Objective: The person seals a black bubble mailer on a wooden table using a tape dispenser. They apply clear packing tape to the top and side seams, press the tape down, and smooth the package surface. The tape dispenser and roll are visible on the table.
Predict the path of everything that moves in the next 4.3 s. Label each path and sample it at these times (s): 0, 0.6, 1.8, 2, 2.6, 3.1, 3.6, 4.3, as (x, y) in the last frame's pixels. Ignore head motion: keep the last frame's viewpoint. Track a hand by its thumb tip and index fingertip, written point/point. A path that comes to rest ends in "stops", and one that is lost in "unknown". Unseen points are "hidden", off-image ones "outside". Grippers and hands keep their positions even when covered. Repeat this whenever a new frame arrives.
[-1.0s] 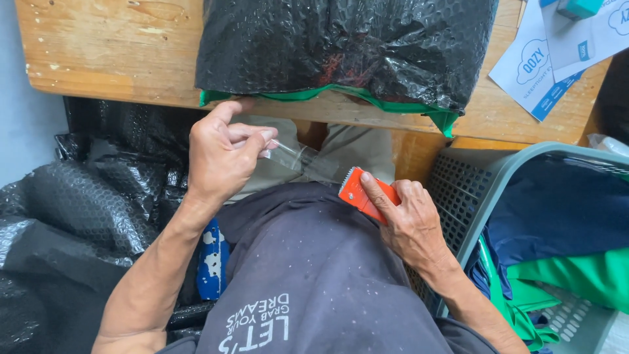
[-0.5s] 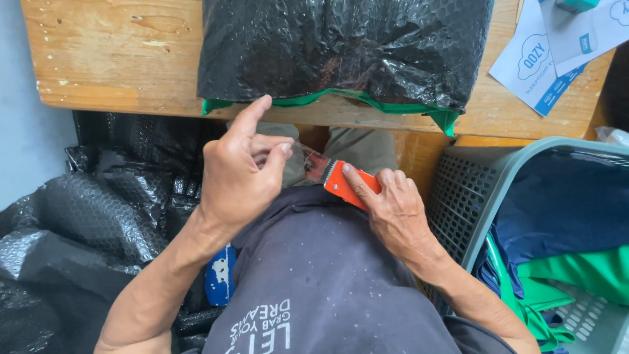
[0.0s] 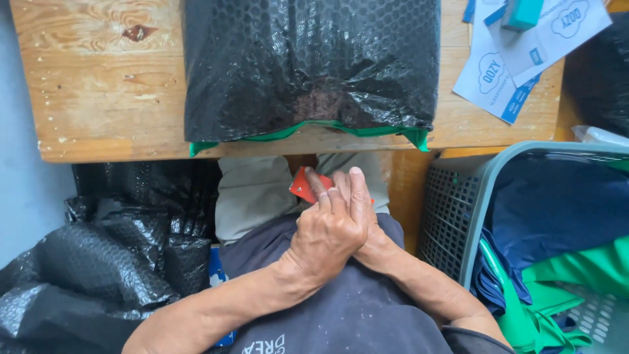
orange tape dispenser with tape roll: (313, 186) (320, 197) (498, 97) stops
strip of clear packing tape: (342, 203) (440, 224) (354, 196) (321, 196) (256, 202) (262, 191) (279, 224) (272, 120)
left hand: (350, 201)/(355, 171) (485, 268)/(503, 246) (315, 182)/(314, 141) (285, 186)/(289, 146) (201, 192)/(217, 160) (190, 200)/(227, 173) (203, 188)/(209, 172) (218, 137)/(180, 94)
right hand: (350, 200)/(354, 171) (337, 196)/(323, 176) (403, 193)/(374, 163) (334, 207)/(318, 187) (292, 210)/(295, 171) (275, 202)/(275, 201) (300, 218)/(299, 221) (272, 110)/(275, 86)

